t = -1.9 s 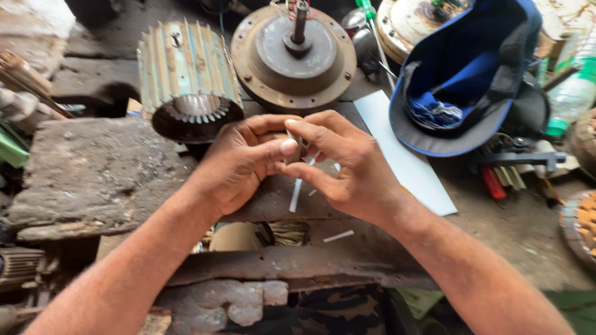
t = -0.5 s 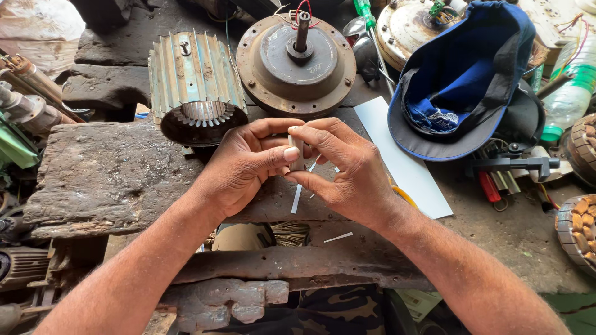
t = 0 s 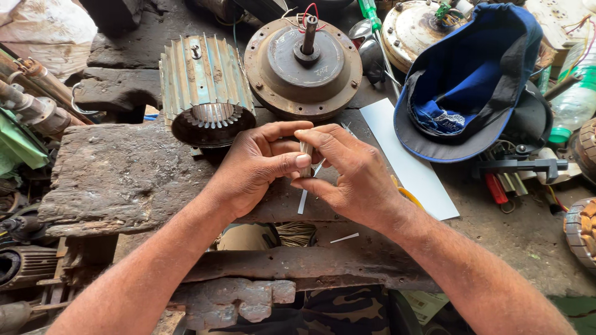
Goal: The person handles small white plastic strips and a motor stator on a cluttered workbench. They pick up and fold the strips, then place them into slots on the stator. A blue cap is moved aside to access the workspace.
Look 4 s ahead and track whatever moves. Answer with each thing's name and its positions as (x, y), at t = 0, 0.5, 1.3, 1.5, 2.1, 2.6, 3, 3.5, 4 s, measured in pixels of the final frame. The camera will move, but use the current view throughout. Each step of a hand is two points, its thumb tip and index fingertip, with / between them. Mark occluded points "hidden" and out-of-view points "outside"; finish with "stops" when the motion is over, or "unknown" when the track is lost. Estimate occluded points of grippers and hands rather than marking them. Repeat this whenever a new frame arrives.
small white plastic insulation pieces: (305, 158) (306, 154) (309, 155) (306, 159) (310, 175) (316, 148) (314, 154) stops
left hand: (304, 159)/(310, 128) (300, 152)/(308, 129) (302, 158)/(309, 129) (302, 159)/(310, 131) (312, 170)/(320, 138) (310, 159)/(315, 146) (311, 157)/(323, 150) (311, 158)/(322, 148) (308, 156)/(316, 145)
right hand: (294, 186)/(298, 137) (301, 175)/(300, 133) (297, 182)/(300, 140) (299, 190)/(298, 138) (316, 165)/(307, 157) (321, 150)/(317, 142) (319, 153)/(310, 144) (317, 153)/(316, 140) (318, 149)/(317, 140)

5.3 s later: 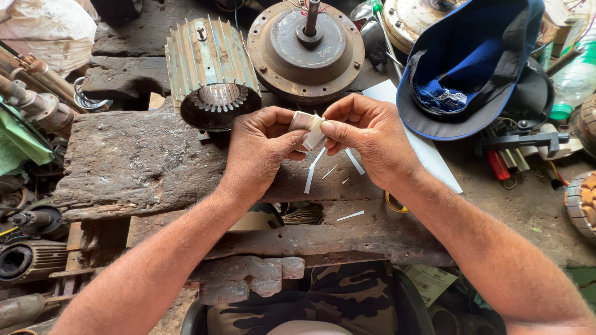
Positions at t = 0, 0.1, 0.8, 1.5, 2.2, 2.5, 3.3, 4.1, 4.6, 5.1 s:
left hand: (308, 133)/(308, 123) (307, 130)/(308, 121) (308, 131)/(309, 121) (305, 125)/(306, 117) (303, 121)/(302, 115) (307, 125)/(306, 117) (303, 120)/(310, 114) (310, 130)/(308, 120) (309, 128)/(313, 122) (318, 138)/(321, 131)
right hand: (326, 126)/(323, 121) (327, 124)/(325, 121) (325, 123)/(320, 120) (330, 118)/(324, 110) (334, 114)/(331, 111) (327, 121)/(322, 113) (332, 117)/(327, 111) (336, 116)/(330, 108) (329, 123)/(326, 122) (322, 130)/(314, 121)

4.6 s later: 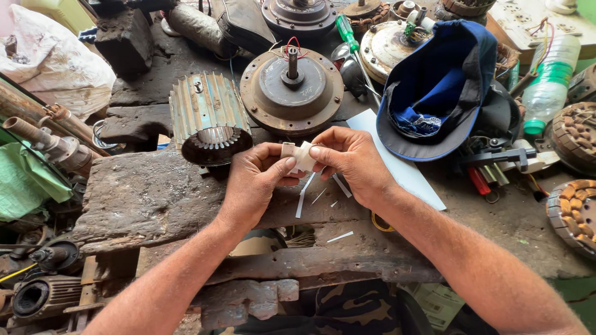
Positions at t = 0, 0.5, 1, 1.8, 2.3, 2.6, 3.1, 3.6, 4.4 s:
small white plastic insulation pieces: (298, 156) (302, 160) (299, 161) (296, 165) stops
left hand: (294, 158)/(299, 152) (302, 166)/(307, 159) (277, 169)/(288, 148) (289, 171)/(292, 159) (275, 173)/(289, 158) (281, 172)/(290, 163) (287, 174)/(288, 167) (288, 174)/(289, 167) (292, 173)/(290, 166)
right hand: (313, 152)/(311, 151) (306, 159)/(298, 151) (305, 163)/(305, 156) (302, 164)/(296, 159) (301, 165)/(293, 159) (301, 168)/(296, 164) (308, 166)/(302, 155) (305, 169)/(302, 163) (306, 164)/(302, 159)

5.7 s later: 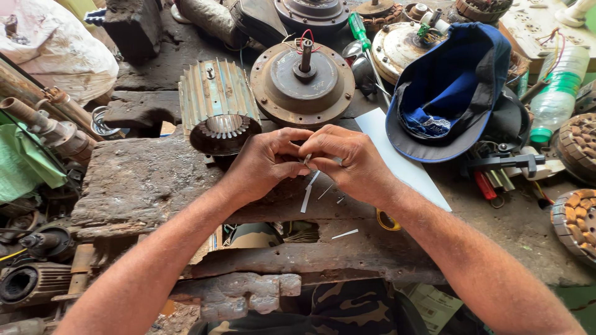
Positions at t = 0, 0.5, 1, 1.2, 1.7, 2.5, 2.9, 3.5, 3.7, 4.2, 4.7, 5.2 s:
left hand: (308, 170)/(316, 136) (305, 167)/(308, 129) (306, 167)/(306, 128) (306, 169)/(305, 128) (307, 171)/(306, 129) (305, 170)/(306, 148) (302, 169)/(304, 161) (300, 167)/(300, 157) (301, 170)/(299, 162) stops
right hand: (309, 164)/(303, 156) (332, 164)/(297, 142) (337, 170)/(294, 137) (341, 173)/(295, 135) (316, 173)/(301, 164) (318, 158)/(314, 153) (316, 164)/(314, 163) (314, 164)/(312, 159) (311, 167)/(310, 164) stops

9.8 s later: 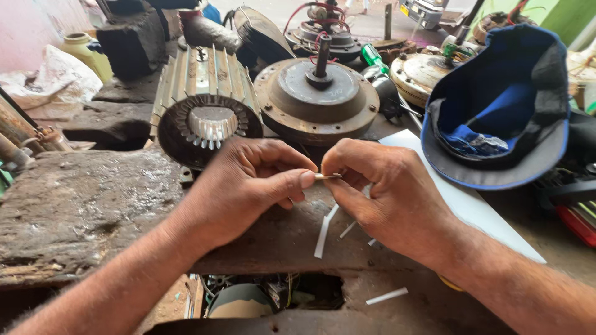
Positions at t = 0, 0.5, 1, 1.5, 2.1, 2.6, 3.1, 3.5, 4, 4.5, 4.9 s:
small white plastic insulation pieces: (325, 176) (315, 177) (316, 179) (320, 191) stops
left hand: (312, 178)/(317, 176) (310, 185)/(315, 171) (310, 185)/(313, 176) (315, 196)/(313, 185) (313, 194)/(317, 181) (313, 197)/(314, 185) (314, 194)/(313, 185) (313, 197)/(311, 186) (314, 197)/(313, 187) (314, 195)/(310, 187) (316, 200)/(311, 191)
right hand: (326, 184)/(328, 176) (322, 195)/(321, 179) (321, 192)/(314, 176) (326, 196)/(323, 184) (325, 196)/(321, 187) (323, 196)/(321, 188) (323, 195)/(321, 185) (322, 198)/(322, 187) stops

